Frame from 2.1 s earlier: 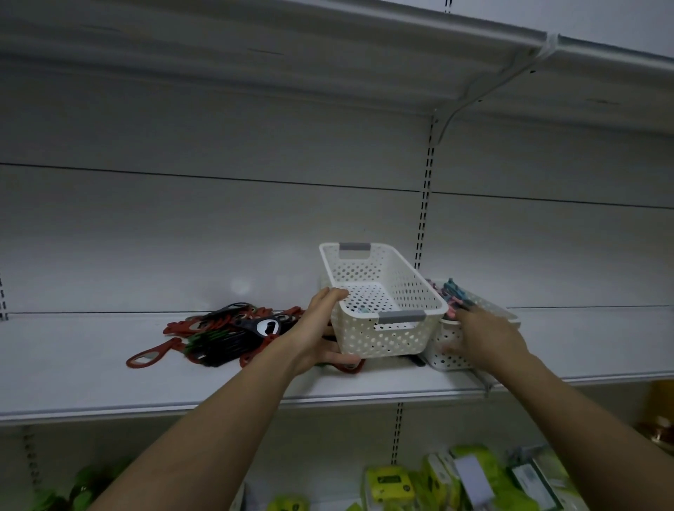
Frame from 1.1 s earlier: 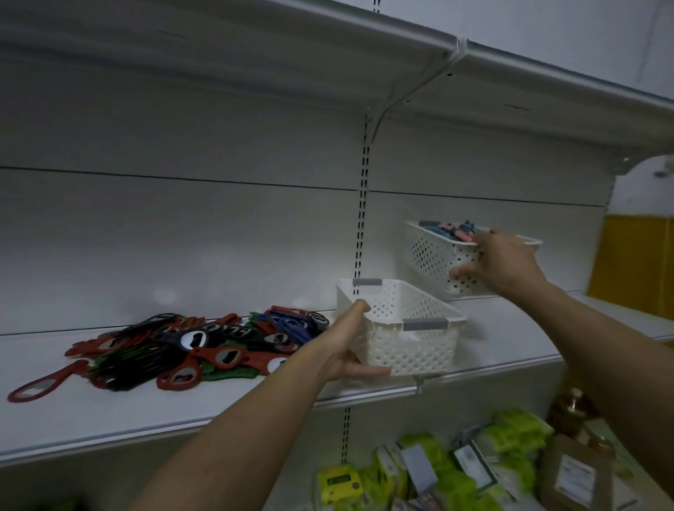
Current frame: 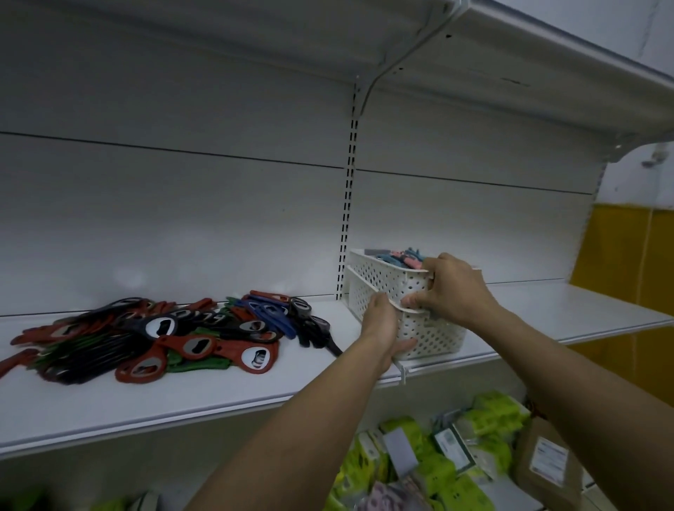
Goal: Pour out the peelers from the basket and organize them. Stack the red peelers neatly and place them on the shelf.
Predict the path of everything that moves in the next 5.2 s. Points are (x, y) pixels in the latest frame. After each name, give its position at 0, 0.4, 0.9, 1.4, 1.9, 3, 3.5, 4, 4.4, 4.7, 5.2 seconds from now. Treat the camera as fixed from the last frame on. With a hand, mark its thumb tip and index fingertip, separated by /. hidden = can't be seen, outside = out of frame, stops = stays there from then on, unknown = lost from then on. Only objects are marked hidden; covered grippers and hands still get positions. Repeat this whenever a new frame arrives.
pile of multicolored peelers: (179, 337) (179, 337) (177, 339) (167, 337) (144, 339) (131, 340) stops
thick stack of red peelers: hidden hidden hidden hidden hidden hidden (113, 281) (75, 288) (79, 291) (86, 293) (90, 300)
red peeler: hidden hidden hidden hidden hidden (132, 316) (132, 316) (135, 315) (138, 307) (93, 283) hidden
red peeler: hidden hidden hidden hidden hidden hidden hidden hidden hidden (140, 314) (157, 318)
left hand: (383, 295)/(400, 294) (362, 288)/(380, 293) (149, 351)/(135, 322) (126, 348)/(120, 310) (36, 265)/(80, 281) (81, 326)/(88, 325) (92, 271)/(112, 280) (74, 272)/(89, 277) (81, 277)/(95, 277) (98, 275)/(112, 281) (94, 300)/(106, 290)
right hand: (401, 292)/(414, 272) (387, 259)/(396, 269) (222, 356)/(235, 322) (223, 309)/(225, 290) (95, 308)/(93, 294) (128, 316)/(127, 301) (115, 279)/(122, 271) (131, 308)/(156, 309) (147, 304)/(153, 306) (114, 281)/(110, 288) (146, 302)/(157, 301)

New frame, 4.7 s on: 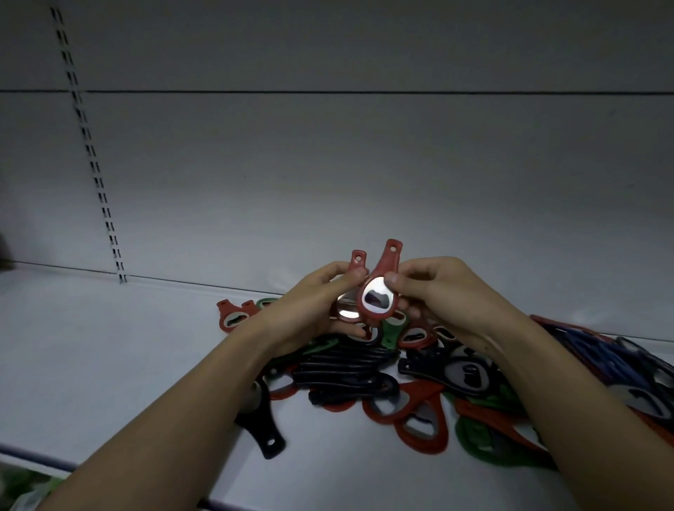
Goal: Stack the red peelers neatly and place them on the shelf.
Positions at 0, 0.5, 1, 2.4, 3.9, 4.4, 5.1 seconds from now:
thick stack of red peelers: (351, 290) (349, 297) (343, 287) (347, 286) (345, 280) (335, 279) (341, 276)
red peeler: (416, 334) (415, 333) (424, 311) hidden hidden hidden hidden
left hand: (368, 270)/(374, 277) (354, 297)/(364, 287) (353, 289)/(354, 271) (346, 272)/(359, 269) (357, 285)/(350, 262) (347, 277)/(341, 261) (357, 279)/(355, 264)
right hand: (385, 280)/(381, 290) (405, 309)/(416, 310) (424, 307)/(428, 310) (418, 331)/(431, 323) (376, 327)/(392, 334) (373, 294)/(380, 303) (351, 302)/(356, 288)

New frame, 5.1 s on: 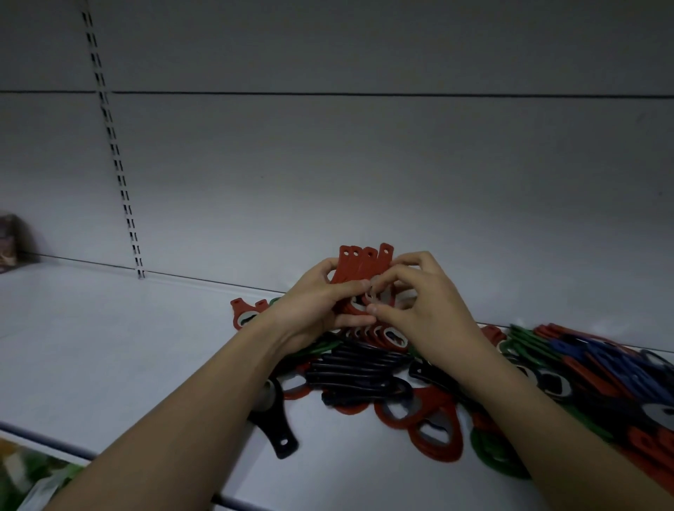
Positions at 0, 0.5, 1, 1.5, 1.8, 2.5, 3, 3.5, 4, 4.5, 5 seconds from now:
thick stack of red peelers: (356, 278) (358, 278) (373, 280) (368, 280) (359, 277) (354, 275) (344, 270) (335, 269) (354, 277) (334, 269) (328, 264)
red peeler: hidden hidden hidden (395, 333) (389, 331) (405, 282) hidden hidden hidden hidden hidden
left hand: (373, 281)/(370, 266) (368, 273)/(382, 271) (366, 264)/(381, 260) (382, 297)/(377, 265) (372, 293)/(366, 263) (372, 291)/(364, 259) (361, 276)/(350, 254) (351, 273)/(344, 259) (367, 270)/(375, 269) (350, 266)/(345, 258) (342, 268)/(345, 251)
right hand: (365, 304)/(371, 291) (387, 291)/(392, 285) (391, 284)/(390, 278) (414, 287)/(407, 290) (375, 324)/(402, 315) (401, 278)/(398, 284) (404, 287)/(406, 292) (369, 332)/(380, 342) (363, 295)/(369, 295) (382, 310)/(379, 316) (366, 332)/(373, 342)

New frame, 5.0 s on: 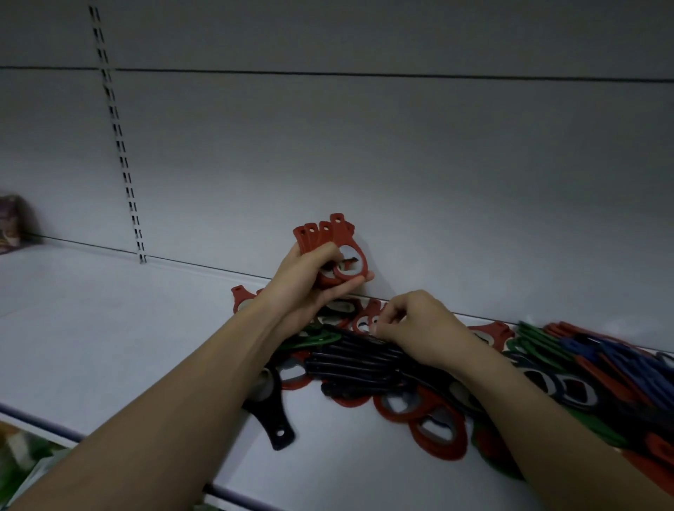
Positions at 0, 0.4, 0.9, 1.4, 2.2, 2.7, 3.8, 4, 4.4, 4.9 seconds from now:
thick stack of red peelers: (332, 252) (345, 269) (327, 257) (325, 253) (350, 269) (364, 274) (365, 271) (357, 267) (358, 267) (360, 276)
red peeler: (369, 320) (396, 247) hidden hidden hidden hidden hidden hidden hidden hidden
red peeler: hidden (369, 320) (369, 320) (369, 321) (374, 266) hidden hidden hidden hidden hidden
red peeler: hidden hidden hidden hidden hidden hidden hidden (479, 335) (480, 334) (448, 285)
left hand: (347, 257)/(350, 240) (363, 251)/(373, 260) (360, 281)/(358, 255) (348, 224)/(357, 249) (367, 236)/(377, 268) (392, 281)/(388, 269) (399, 278)/(394, 271) (384, 262)/(386, 266) (388, 274)/(388, 260) (392, 277)/(395, 273)
right hand: (369, 323)/(376, 334) (384, 260)/(385, 263) (382, 302)/(380, 309) (391, 320)/(393, 332) (382, 268)/(376, 268) (389, 278)/(379, 274) (390, 278)/(387, 279) (449, 282)/(438, 289) (470, 309)/(487, 316) (457, 285)/(452, 287)

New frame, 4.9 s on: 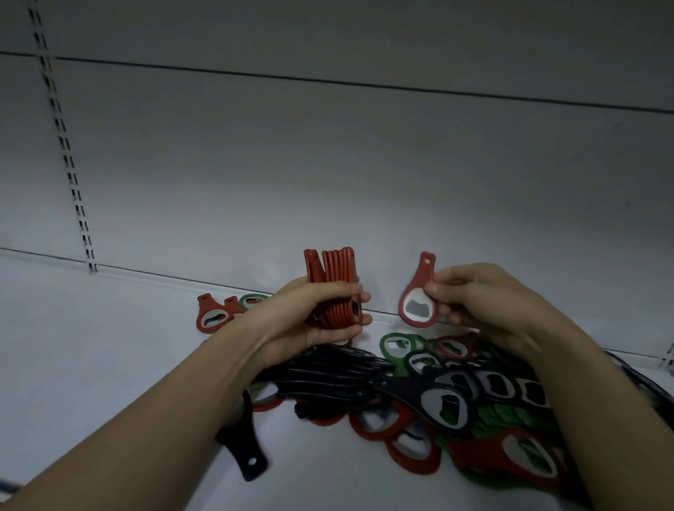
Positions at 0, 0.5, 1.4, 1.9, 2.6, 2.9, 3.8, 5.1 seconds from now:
thick stack of red peelers: (334, 288) (339, 283) (327, 277) (374, 297) (341, 320) (78, 297) (74, 267) (64, 270)
left hand: (366, 289)/(369, 284) (370, 287)/(373, 279) (353, 265)/(363, 276) (393, 331)/(395, 305) (363, 363)/(358, 330) (122, 343)/(118, 317) (86, 286)/(71, 267) (204, 286)/(192, 287)
right hand: (428, 294)/(423, 297) (409, 297)/(422, 306) (360, 293)/(352, 289) (353, 283)/(364, 241) (354, 262)/(330, 247) (177, 265)/(172, 292) (58, 324)/(97, 317) (194, 259)/(185, 259)

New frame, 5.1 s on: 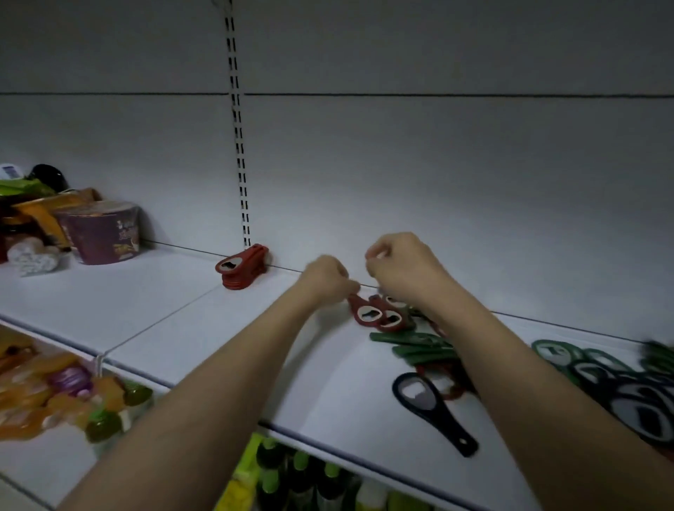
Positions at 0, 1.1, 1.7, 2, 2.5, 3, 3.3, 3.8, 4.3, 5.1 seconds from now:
small bunch of red peelers: (364, 311) (386, 281) (400, 282) (367, 277) (372, 268) (381, 274) (409, 277) (401, 276) (405, 275) (420, 271)
red peeler: (441, 323) (441, 323) (441, 323) (441, 323) (418, 323) (420, 315) (429, 269) hidden hidden hidden
red peeler: (465, 323) (465, 323) (465, 323) (465, 323) (465, 323) (465, 323) (465, 323) (442, 316) (463, 275) hidden
left hand: (359, 286)/(349, 286) (394, 267)/(398, 267) (413, 275)/(421, 269) (374, 271)/(381, 269) (376, 250)/(384, 255) (385, 260)/(392, 262) (424, 255)/(430, 269) (426, 271)/(424, 273) (421, 261)/(422, 269) (438, 277)/(437, 257)
right hand: (370, 263)/(359, 262) (400, 279)/(401, 290) (443, 321)/(451, 316) (446, 302)/(453, 303) (434, 308)/(429, 316) (423, 317)/(433, 317) (438, 269)/(432, 278) (432, 319)/(434, 309) (464, 260)/(461, 258) (481, 261)/(483, 269)

